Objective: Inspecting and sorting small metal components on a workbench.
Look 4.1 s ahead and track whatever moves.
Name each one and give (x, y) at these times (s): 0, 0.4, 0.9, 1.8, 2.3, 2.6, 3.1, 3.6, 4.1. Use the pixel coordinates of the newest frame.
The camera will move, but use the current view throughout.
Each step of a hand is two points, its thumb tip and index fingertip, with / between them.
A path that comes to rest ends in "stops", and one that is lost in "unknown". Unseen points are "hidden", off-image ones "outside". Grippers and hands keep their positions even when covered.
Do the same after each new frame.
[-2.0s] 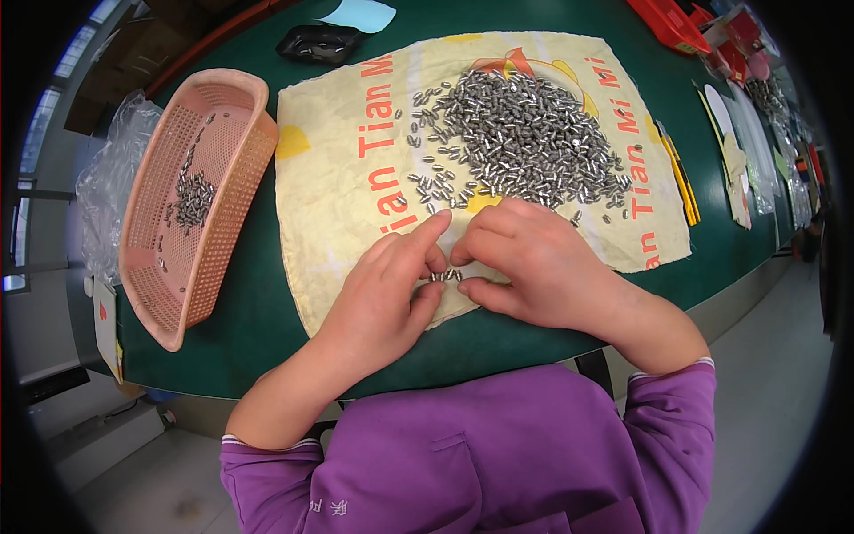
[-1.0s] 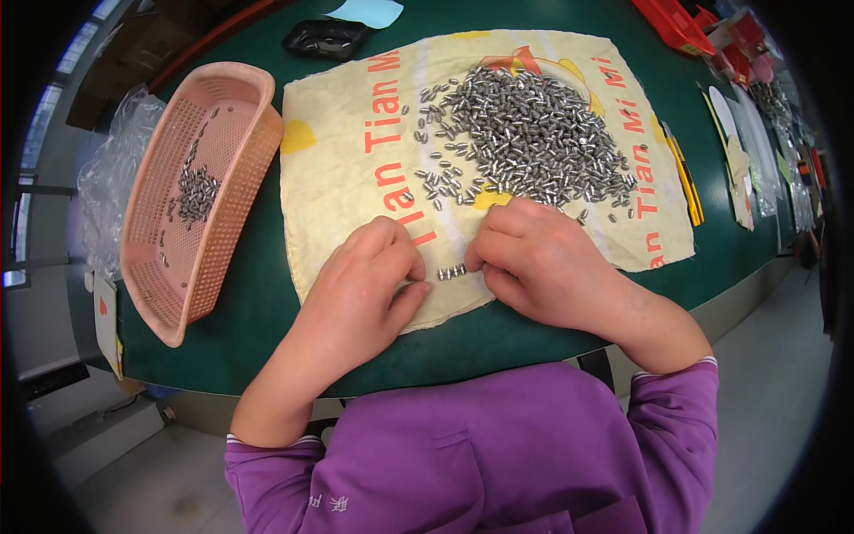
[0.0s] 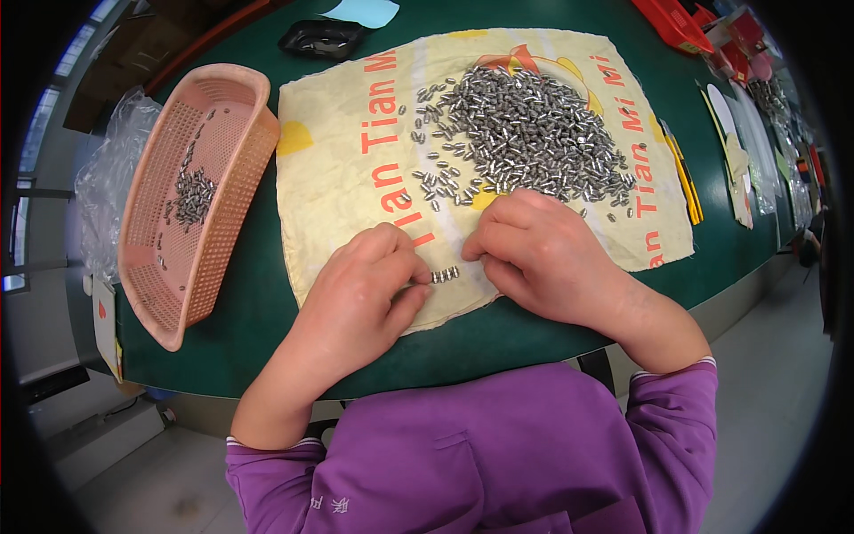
single silver metal pellet: hidden hidden hidden hidden hidden hidden (456, 272) (466, 259) (621, 80)
left hand: (416, 292)/(416, 281) (420, 294)/(423, 280) (423, 292)/(428, 277) (415, 288)/(418, 275) (417, 288)/(418, 275) (419, 287)/(418, 276) (414, 288)/(414, 270) (414, 283)/(412, 268) (412, 273)/(409, 264)
right hand: (494, 260)/(481, 256) (500, 257)/(491, 255) (501, 261)/(493, 260) (493, 270)/(487, 266) (493, 270)/(484, 268) (491, 273)/(480, 269) (488, 269)/(477, 265) (481, 262)/(477, 247) (627, 87)/(627, 81)

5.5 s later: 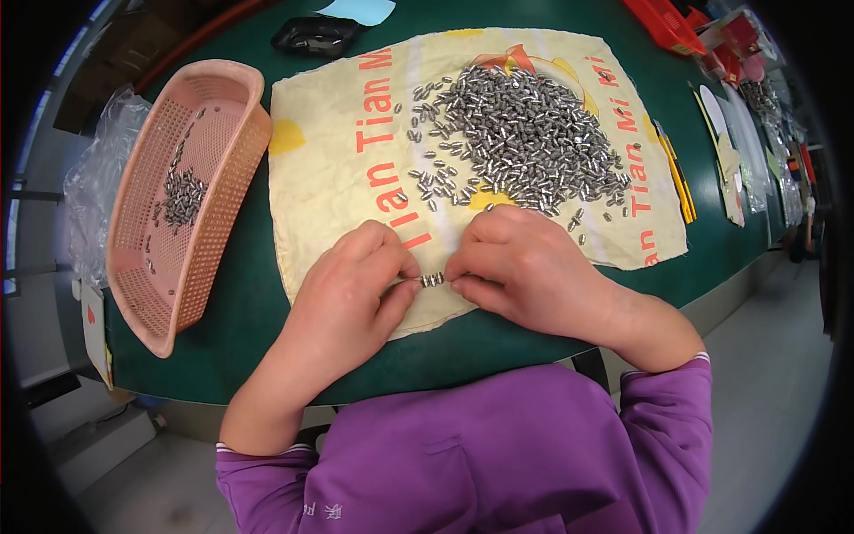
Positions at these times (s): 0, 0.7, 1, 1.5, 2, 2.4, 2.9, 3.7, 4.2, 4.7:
pile of silver metal pellets: (523, 136) (523, 136) (523, 136) (523, 136) (523, 136) (523, 136) (523, 136) (499, 136) (500, 141) (488, 139)
left hand: (403, 288)/(406, 275) (417, 302)/(416, 286) (420, 305)/(415, 285) (423, 312)/(426, 270) (431, 298)/(435, 286) (331, 226)/(337, 212) (283, 226)/(281, 193) (435, 326)/(481, 295) (432, 320)/(481, 301) (521, 281)/(536, 262)
right hand: (467, 285)/(467, 275) (453, 297)/(451, 281) (457, 300)/(452, 280) (478, 258)/(471, 242) (468, 246)/(458, 234) (472, 237)/(461, 218) (633, 148)/(625, 128) (500, 127)/(500, 97) (560, 184)/(556, 118) (554, 201)/(560, 152)

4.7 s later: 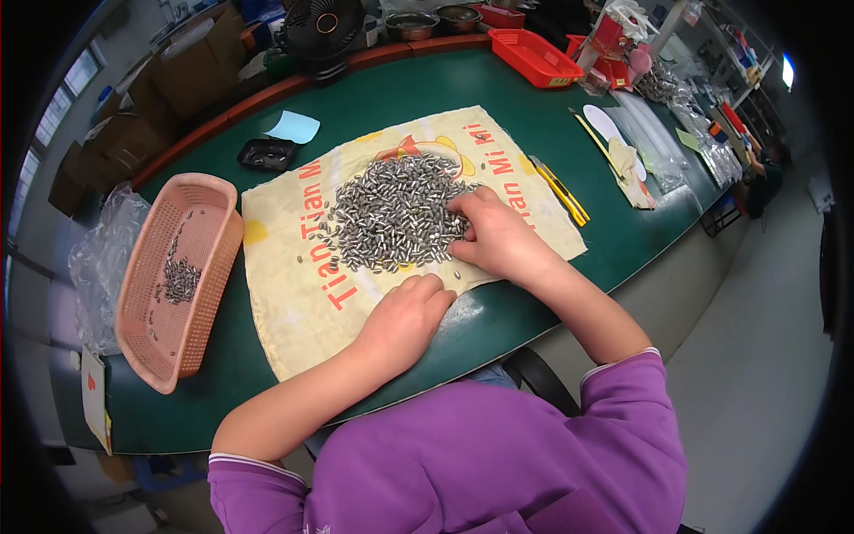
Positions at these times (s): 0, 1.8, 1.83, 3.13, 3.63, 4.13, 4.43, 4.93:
left hand: (442, 313)/(450, 295) (441, 320)/(456, 300) (441, 319)/(456, 299) (442, 322)/(456, 303) (442, 324)/(457, 307) (442, 324)/(456, 306) (444, 325)/(458, 307) (425, 322)/(432, 308)
right hand: (456, 247)/(453, 209) (413, 230)/(399, 200) (410, 232)/(393, 201) (532, 185)/(523, 177) (496, 130)/(493, 123) (498, 118)/(489, 113) (492, 117)/(482, 112) (418, 256)/(406, 241)

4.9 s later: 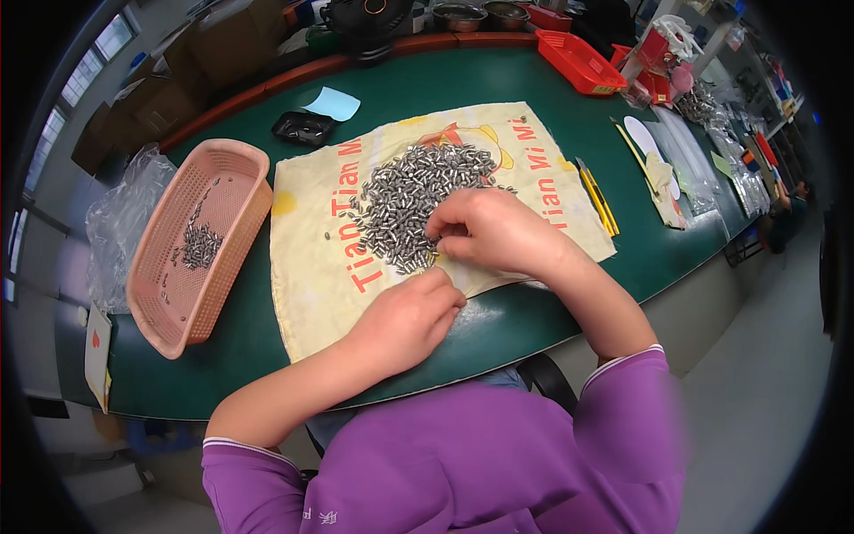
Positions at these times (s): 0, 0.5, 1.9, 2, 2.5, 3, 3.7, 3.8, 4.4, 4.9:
left hand: (447, 314)/(456, 301) (383, 291)/(376, 258) (385, 315)/(382, 301) (387, 314)/(384, 301) (382, 312)/(388, 299) (385, 319)/(387, 309) (397, 319)/(387, 301) (393, 316)/(385, 301) (382, 325)/(375, 311) (383, 316)/(380, 305)
right hand: (448, 246)/(437, 230) (409, 271)/(397, 257) (418, 304)/(414, 286) (416, 305)/(412, 287) (424, 305)/(421, 291) (423, 304)/(420, 291) (426, 303)/(428, 294) (425, 302)/(427, 294) (421, 309)/(416, 298) (423, 307)/(415, 292)

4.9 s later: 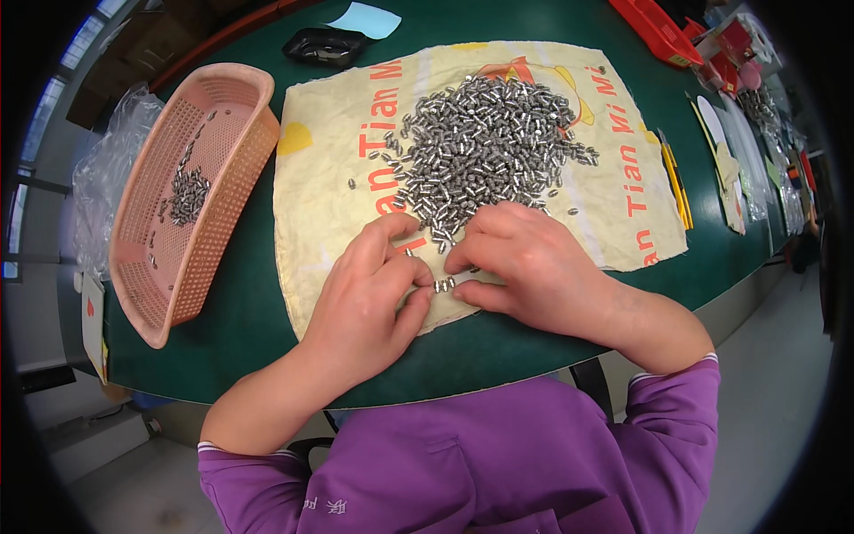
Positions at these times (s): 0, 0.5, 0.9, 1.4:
right hand: (474, 288)/(467, 269) (491, 277)/(486, 267) (479, 279)/(476, 269) (480, 289)/(483, 277)

